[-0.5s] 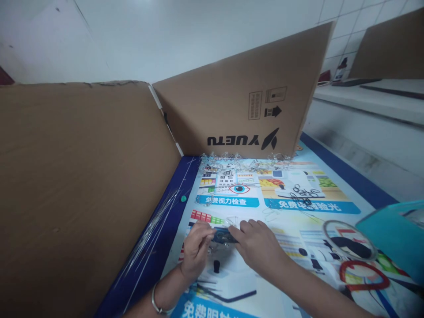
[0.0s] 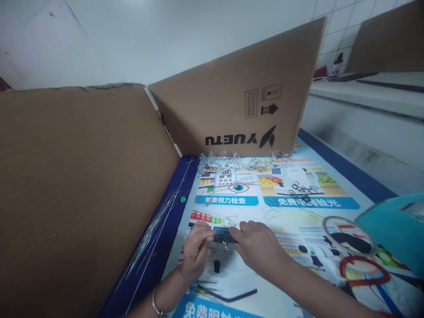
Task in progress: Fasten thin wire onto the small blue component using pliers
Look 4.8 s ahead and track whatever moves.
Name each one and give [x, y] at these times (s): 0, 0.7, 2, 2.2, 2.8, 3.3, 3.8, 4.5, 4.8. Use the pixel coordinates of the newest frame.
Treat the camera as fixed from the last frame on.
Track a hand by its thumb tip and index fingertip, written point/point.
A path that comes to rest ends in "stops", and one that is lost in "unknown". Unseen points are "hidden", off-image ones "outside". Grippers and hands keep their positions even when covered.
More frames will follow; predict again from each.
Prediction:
right hand: [237, 242]/[234, 236] [236, 244]/[235, 242] [239, 241]/[231, 234] [233, 235]/[227, 221] [231, 244]/[239, 235] [232, 245]/[241, 236] [232, 245]/[241, 237] [231, 246]/[240, 241] [232, 239]/[241, 235]

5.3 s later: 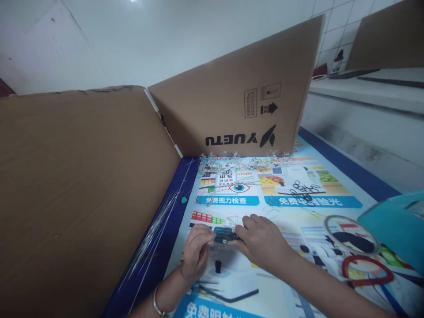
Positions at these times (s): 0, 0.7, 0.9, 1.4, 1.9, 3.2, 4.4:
small dark pliers: [232, 237] [231, 239] [231, 239] [231, 238] [232, 238] [231, 236] [250, 223]
left hand: [209, 242]/[216, 238] [210, 242]/[218, 239] [210, 242]/[217, 239] [210, 241]/[216, 238] [209, 243]/[217, 239] [209, 233]/[214, 237] [200, 222]/[207, 226]
right hand: [233, 241]/[241, 237] [232, 244]/[241, 239] [233, 245]/[241, 240] [233, 243]/[242, 239] [234, 242]/[243, 238] [231, 239]/[240, 238] [249, 226]/[258, 224]

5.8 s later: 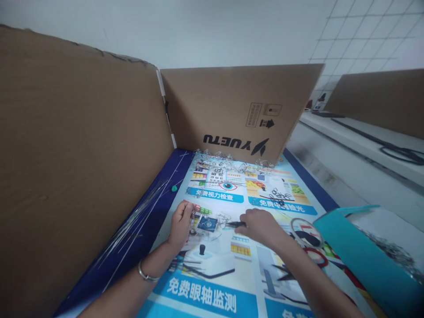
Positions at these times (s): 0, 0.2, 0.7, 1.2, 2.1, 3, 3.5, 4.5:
small dark pliers: [238, 224] [227, 237] [222, 237] [226, 224] [227, 219] [229, 217] [225, 222] [222, 225]
left hand: [192, 204]/[196, 211] [189, 204]/[193, 212] [191, 204]/[194, 213] [204, 209]/[206, 219] [203, 205]/[206, 214] [204, 209]/[207, 216] [205, 212]/[207, 220] [204, 211]/[204, 221]
right hand: [238, 229]/[245, 227] [230, 244]/[236, 237] [227, 244]/[231, 239] [230, 228]/[236, 224] [226, 222]/[233, 222] [227, 222]/[231, 222] [224, 225]/[228, 223] [228, 226]/[228, 221]

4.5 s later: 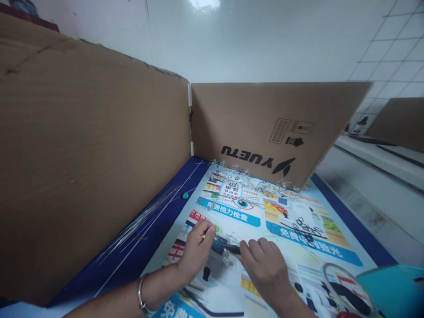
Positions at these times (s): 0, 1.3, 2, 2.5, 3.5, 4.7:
left hand: [215, 226]/[214, 239] [221, 234]/[224, 240] [219, 241]/[223, 245] [223, 243]/[223, 248] [220, 233]/[218, 240] [221, 239]/[222, 243]
right hand: [240, 252]/[241, 246] [237, 250]/[245, 252] stops

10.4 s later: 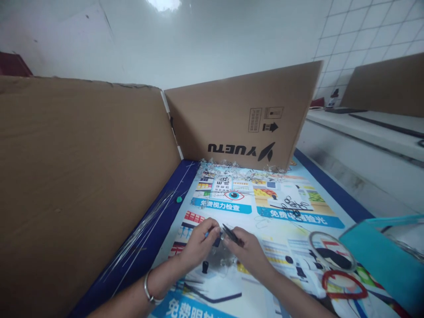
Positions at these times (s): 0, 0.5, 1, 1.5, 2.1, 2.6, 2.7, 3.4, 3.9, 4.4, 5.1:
left hand: [219, 228]/[219, 236] [220, 230]/[222, 237] [214, 224]/[219, 231] [211, 220]/[215, 226] [214, 228]/[219, 233] [214, 225]/[218, 232] [214, 225]/[218, 231] [215, 227]/[219, 235] [215, 232]/[220, 235] stops
right hand: [226, 239]/[232, 246] [228, 241]/[234, 244] [227, 238]/[230, 243] [240, 236]/[239, 233] [241, 241]/[242, 238] [239, 242]/[242, 239] [239, 242]/[242, 240] [237, 245]/[245, 246] [242, 243]/[246, 243] [242, 245]/[246, 244] [237, 247]/[247, 248]

